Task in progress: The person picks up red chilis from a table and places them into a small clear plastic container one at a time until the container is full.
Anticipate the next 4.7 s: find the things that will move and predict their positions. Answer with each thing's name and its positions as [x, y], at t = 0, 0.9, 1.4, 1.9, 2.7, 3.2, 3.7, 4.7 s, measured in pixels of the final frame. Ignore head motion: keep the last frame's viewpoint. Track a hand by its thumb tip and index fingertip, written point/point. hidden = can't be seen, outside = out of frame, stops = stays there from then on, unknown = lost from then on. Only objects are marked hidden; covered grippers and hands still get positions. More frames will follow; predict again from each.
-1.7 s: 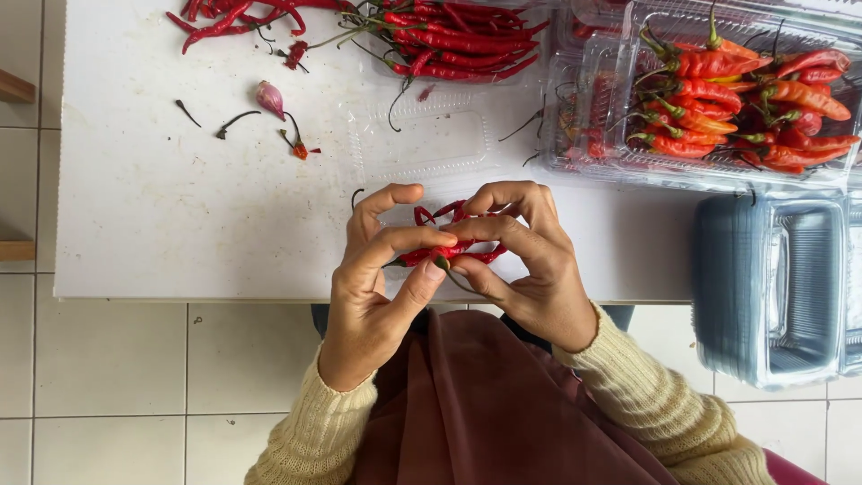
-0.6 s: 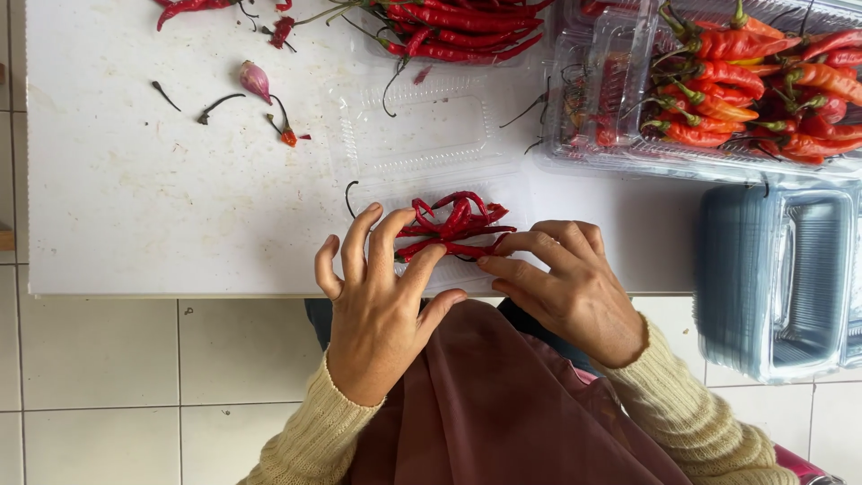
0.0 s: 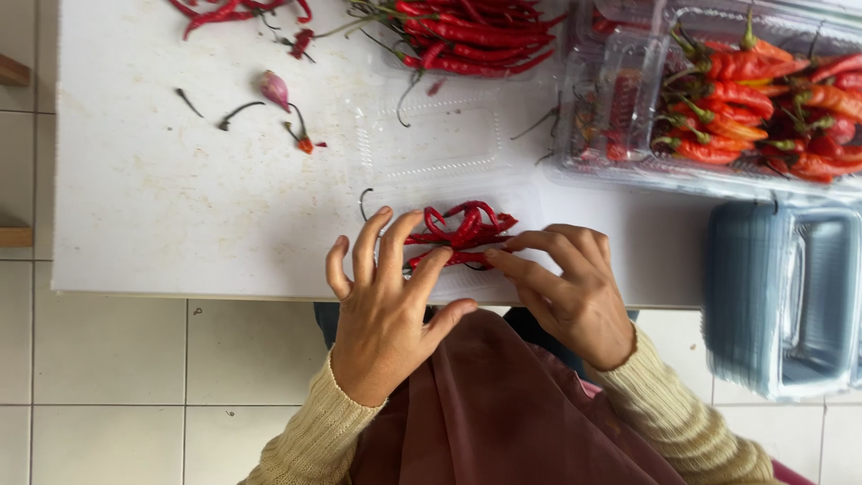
long wavy red chili: [220, 16] [220, 16] [186, 10] [215, 62] [463, 272] [459, 267] [469, 269] [469, 269]
left hand: [478, 296]/[443, 251] [192, 22]/[193, 6] [138, 15]/outside [140, 87]/[130, 79] [413, 276]/[415, 269] [445, 294]/[425, 285] [234, 43]/[227, 45] [380, 231]/[382, 221]
right hand: [518, 265]/[492, 252] [557, 242]/[550, 225] [558, 239]/[550, 223] [558, 240]/[550, 224] [522, 267]/[515, 253] [492, 294]/[486, 263] [553, 250]/[539, 228] [551, 265]/[543, 240]

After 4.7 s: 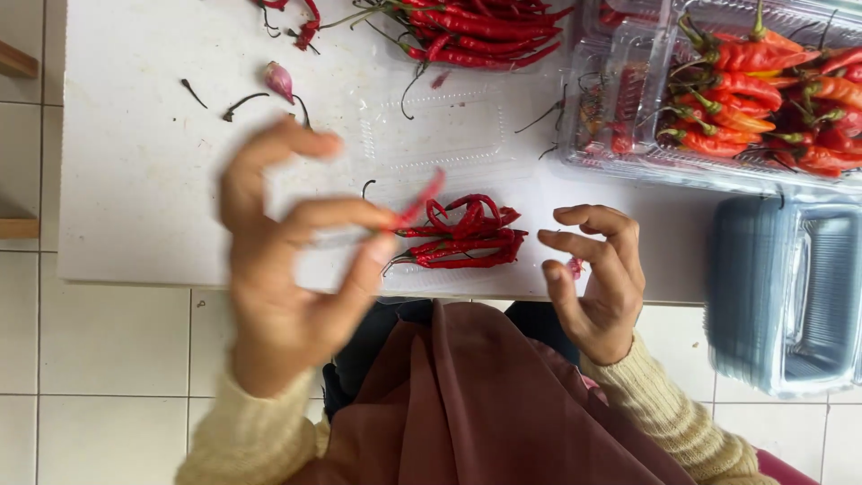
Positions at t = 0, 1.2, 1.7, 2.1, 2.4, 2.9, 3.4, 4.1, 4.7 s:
slim red chili: [419, 202] [467, 252] [461, 254] [461, 254] [461, 254] [461, 254] hidden hidden hidden
small red chili: hidden hidden hidden hidden outside [151, 26] [474, 251] [492, 283] [462, 261]
left hand: [381, 226]/[384, 216] [475, 285]/[447, 276] [287, 120]/[283, 129] unknown
right hand: [553, 263]/[545, 238] [503, 278]/[502, 263] [545, 253]/[541, 231] [548, 252]/[543, 231] [549, 250]/[544, 231] [553, 250]/[545, 230] [534, 279]/[533, 246] [493, 279]/[490, 261] [500, 272]/[495, 254]

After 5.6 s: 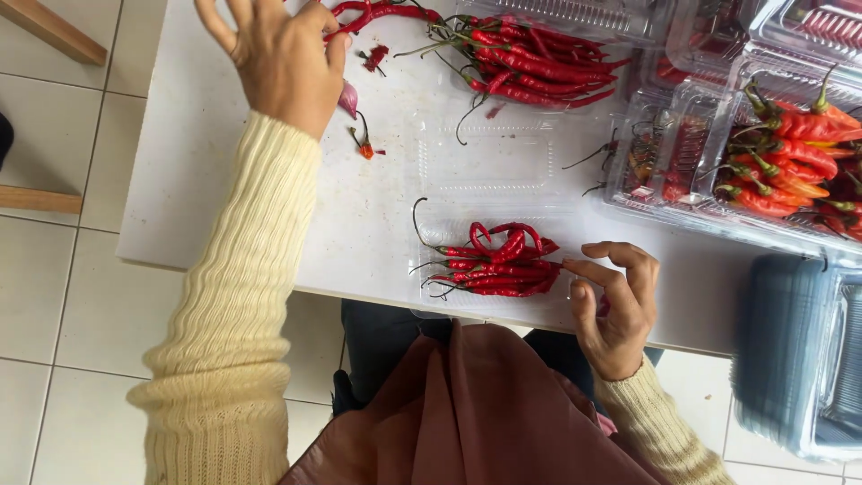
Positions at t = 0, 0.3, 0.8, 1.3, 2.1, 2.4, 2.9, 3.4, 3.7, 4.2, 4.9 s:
red chili with hooked tip: [325, 53] [315, 55] [299, 58] [548, 247] [505, 276] [510, 280] [503, 279] [500, 280] [500, 280] [500, 280] hidden
red chili with green stem: hidden hidden hidden hidden hidden hidden hidden outside outside outside [563, 285]
left hand: [332, 30]/[329, 33] [321, 42]/[314, 45] [301, 34]/[295, 35] [539, 261]/[528, 257] [500, 309]/[488, 286] [498, 308]/[485, 289] [496, 313]/[490, 298] [402, 181]/[396, 173] [305, 14]/[293, 20] [302, 10]/[299, 14] [528, 289]/[524, 284]
right hand: [582, 282]/[571, 265] [582, 282]/[569, 263] [588, 279]/[574, 262] [581, 283]/[571, 247] [510, 281]/[513, 272] [558, 281]/[548, 267] [561, 301]/[533, 284] [589, 273]/[574, 261] [595, 270]/[583, 257] [595, 268]/[583, 253] [547, 299]/[542, 272]

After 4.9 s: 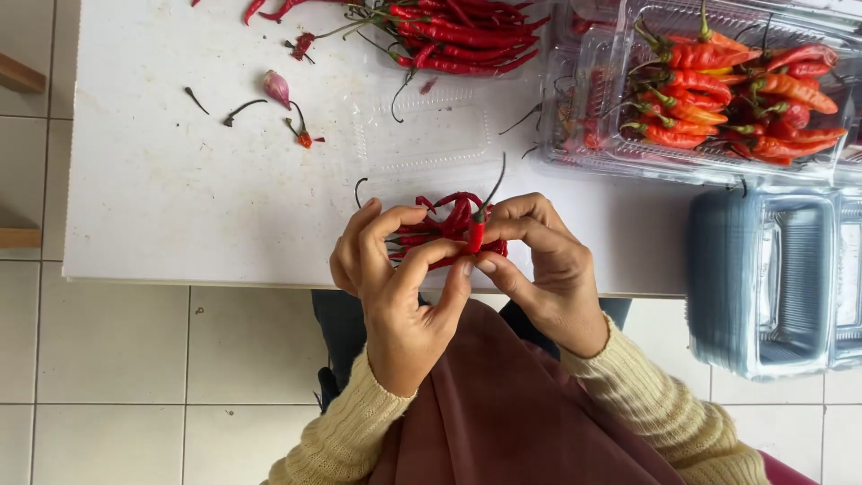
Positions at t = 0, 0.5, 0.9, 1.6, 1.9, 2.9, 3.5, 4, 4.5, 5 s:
red chili with green stem: [475, 236] [438, 240] [455, 239] [449, 238] [433, 238] hidden hidden hidden hidden hidden
plump red chili: hidden hidden hidden hidden hidden [341, 1] [331, 11] outside [466, 226] [449, 242]
left hand: [465, 252]/[461, 248] [433, 271]/[428, 252] [458, 281]/[432, 242] [458, 285]/[437, 256] [372, 204]/[354, 181] [308, 4]/[310, 9] [312, 16]/[309, 14] outside [451, 231]/[448, 220] [412, 241]/[425, 204]
right hand: [484, 259]/[478, 234] [463, 246]/[466, 234] [508, 248]/[496, 236] [491, 271]/[492, 246] [514, 255]/[518, 228] [526, 246]/[527, 221] [526, 245]/[525, 222] [533, 242]/[531, 219] [504, 243]/[493, 214] [480, 237]/[475, 219]

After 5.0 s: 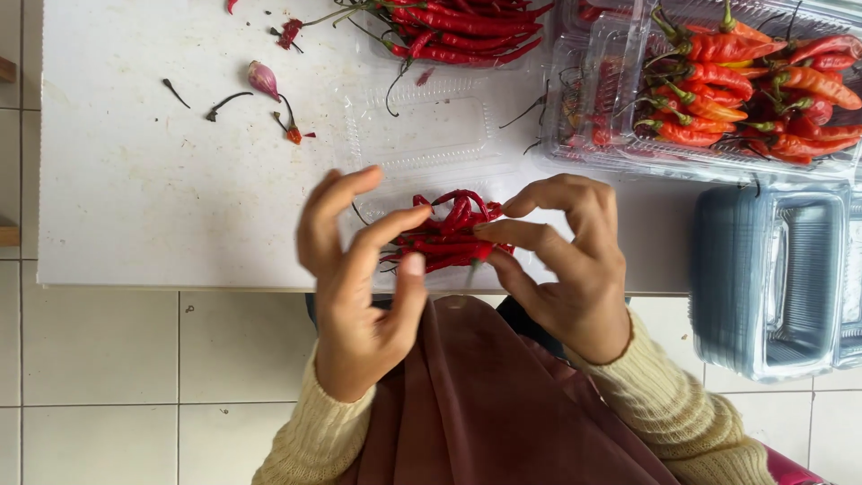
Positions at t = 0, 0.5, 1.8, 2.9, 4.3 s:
thin curved red chili: hidden hidden outside [479, 241] [467, 246]
left hand: [415, 254]/[428, 213] [458, 277]/[436, 244] [253, 3]/[240, 1] [460, 253]/[448, 248] [463, 278]/[452, 260]
right hand: [485, 246]/[481, 227] [486, 249]/[476, 226] [536, 237]/[528, 217] [499, 253]/[484, 225] [500, 272]/[493, 252]

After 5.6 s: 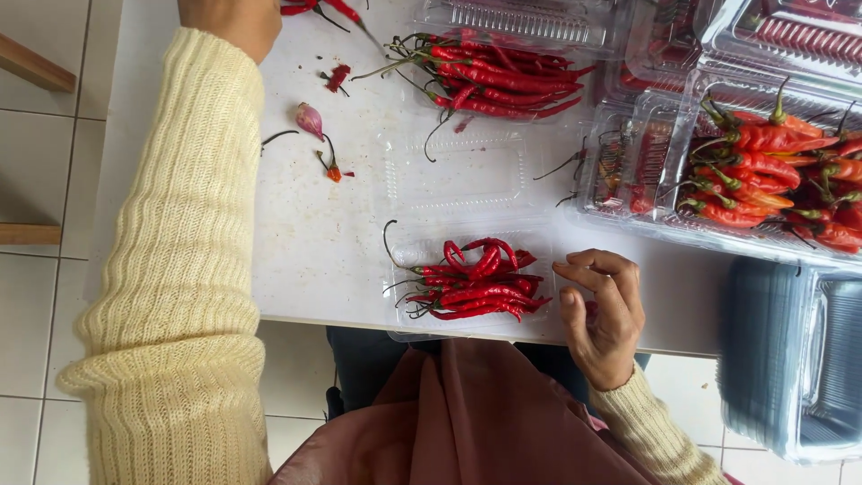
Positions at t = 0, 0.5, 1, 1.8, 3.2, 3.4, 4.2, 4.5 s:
long red chili with long green stem: hidden [294, 79] [522, 315] [474, 283] stops
right hand: [573, 289]/[561, 264] [579, 285]/[567, 268] [524, 327]/[514, 291] [507, 289]/[504, 274] [576, 302]/[568, 269] [576, 298]/[568, 268] [600, 292]/[581, 260] [548, 317]/[540, 276]

